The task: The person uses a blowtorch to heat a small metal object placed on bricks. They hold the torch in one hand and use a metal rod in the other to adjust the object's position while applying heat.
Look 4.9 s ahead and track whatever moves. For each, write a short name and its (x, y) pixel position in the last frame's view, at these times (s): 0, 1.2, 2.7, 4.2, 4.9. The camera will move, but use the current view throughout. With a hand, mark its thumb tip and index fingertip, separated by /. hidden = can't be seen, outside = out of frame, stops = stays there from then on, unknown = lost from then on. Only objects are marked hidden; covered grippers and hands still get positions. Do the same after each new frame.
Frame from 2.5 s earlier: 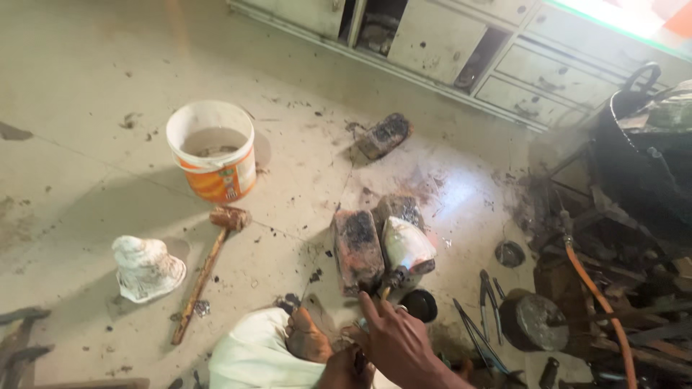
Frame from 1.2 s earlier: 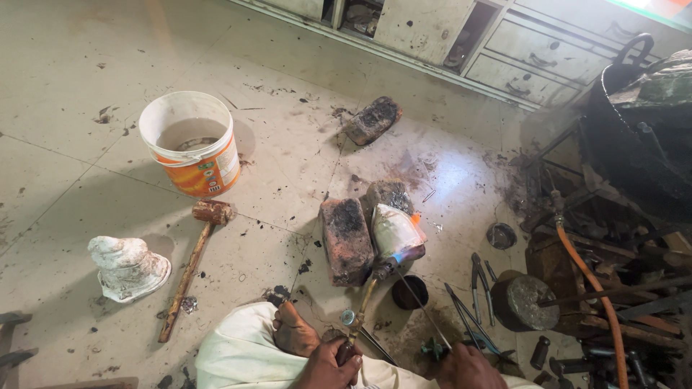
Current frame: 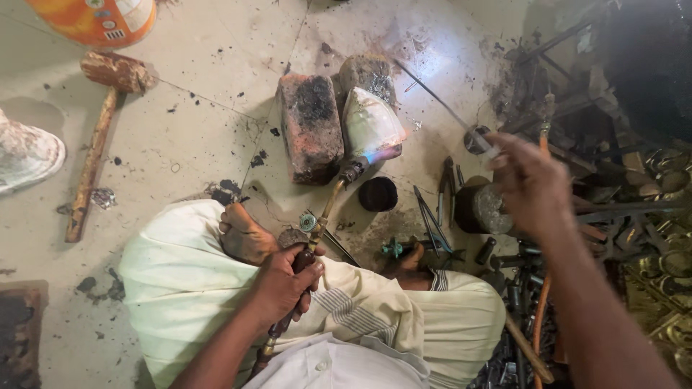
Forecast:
thin metal rod with looped end: (476, 135) (320, 191) (500, 112) (303, 202) (300, 203)
left hand: (322, 267)/(324, 259) (315, 269)/(319, 261) (315, 265)/(317, 259) (315, 269)/(308, 275) (314, 268)/(310, 274)
right hand: (501, 169)/(489, 146) (324, 232)/(326, 209) (512, 106)/(503, 114) (294, 240)/(302, 212) (295, 241)/(301, 213)

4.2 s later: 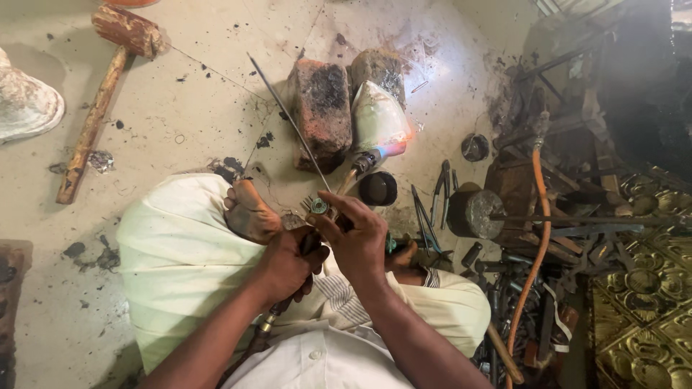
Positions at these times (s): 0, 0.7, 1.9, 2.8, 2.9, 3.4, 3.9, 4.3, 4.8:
thin metal rod with looped end: (323, 182) (321, 182) (516, 120) (517, 106) (517, 106) (516, 105) (515, 101) stops
left hand: (327, 249)/(320, 256) (326, 249)/(321, 255) (327, 246)/(327, 243) stops
right hand: (310, 219)/(321, 191) (313, 220)/(322, 192) (535, 111)/(520, 125) (534, 95)/(518, 108) (532, 95)/(518, 108) (535, 93)/(516, 110) (526, 95)/(513, 107) (531, 101)/(515, 104) (527, 94)/(512, 106)

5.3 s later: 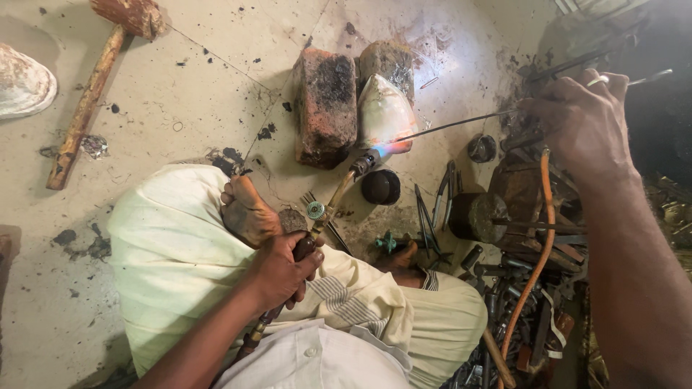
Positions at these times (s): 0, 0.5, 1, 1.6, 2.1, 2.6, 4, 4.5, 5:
brass blowtorch with brown handle: (321, 221) (321, 221) (313, 219) (319, 221) (317, 219) (309, 218) (298, 213) stops
thin metal rod with looped end: (530, 107) (521, 109) (508, 116) (525, 118) (514, 115) (518, 117) (507, 122) (506, 131) (502, 129)
left hand: (322, 255)/(322, 255) (322, 254)/(323, 249) (320, 251)/(321, 241) (321, 254)/(322, 248) (320, 252)/(322, 245) (316, 251)/(319, 241) (304, 252)/(310, 241) stops
right hand: (544, 100)/(529, 113) (532, 108)/(520, 114) (530, 104)/(511, 117) (546, 112)/(531, 121) (528, 114)/(517, 118) (530, 127)/(524, 121) (524, 123)/(510, 125) (520, 136)/(510, 133) (520, 135)/(504, 133)

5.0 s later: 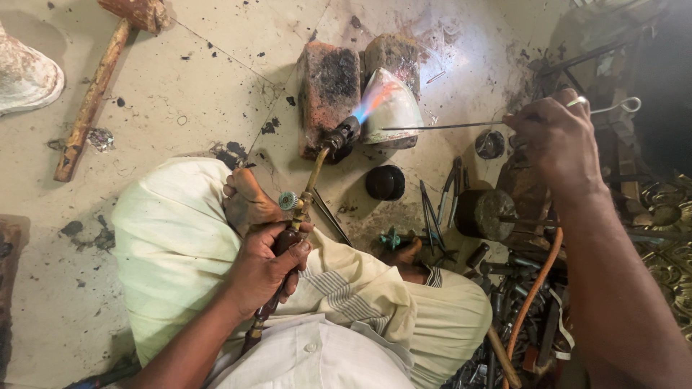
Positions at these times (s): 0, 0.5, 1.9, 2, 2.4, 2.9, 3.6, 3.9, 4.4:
brass blowtorch with brown handle: (302, 206) (305, 209) (323, 223) (311, 226) (302, 222) stops
thin metal rod with looped end: (508, 122) (504, 190) (495, 227) (494, 229) (405, 211) (407, 212) (404, 219) (395, 219) (396, 218)
left hand: (308, 245)/(313, 234) (311, 247)/(315, 235) (326, 261)/(329, 249) (318, 262)/(318, 250) (312, 263)/(310, 254) (316, 256)/(312, 249) stops
right hand: (527, 129)/(510, 127) (517, 195)/(510, 189) (496, 230)/(496, 223) (489, 238)/(492, 231) (406, 219)/(409, 209) (408, 221)/(409, 212) (402, 231)/(407, 221) (395, 228)/(398, 220) (394, 222)/(393, 219)

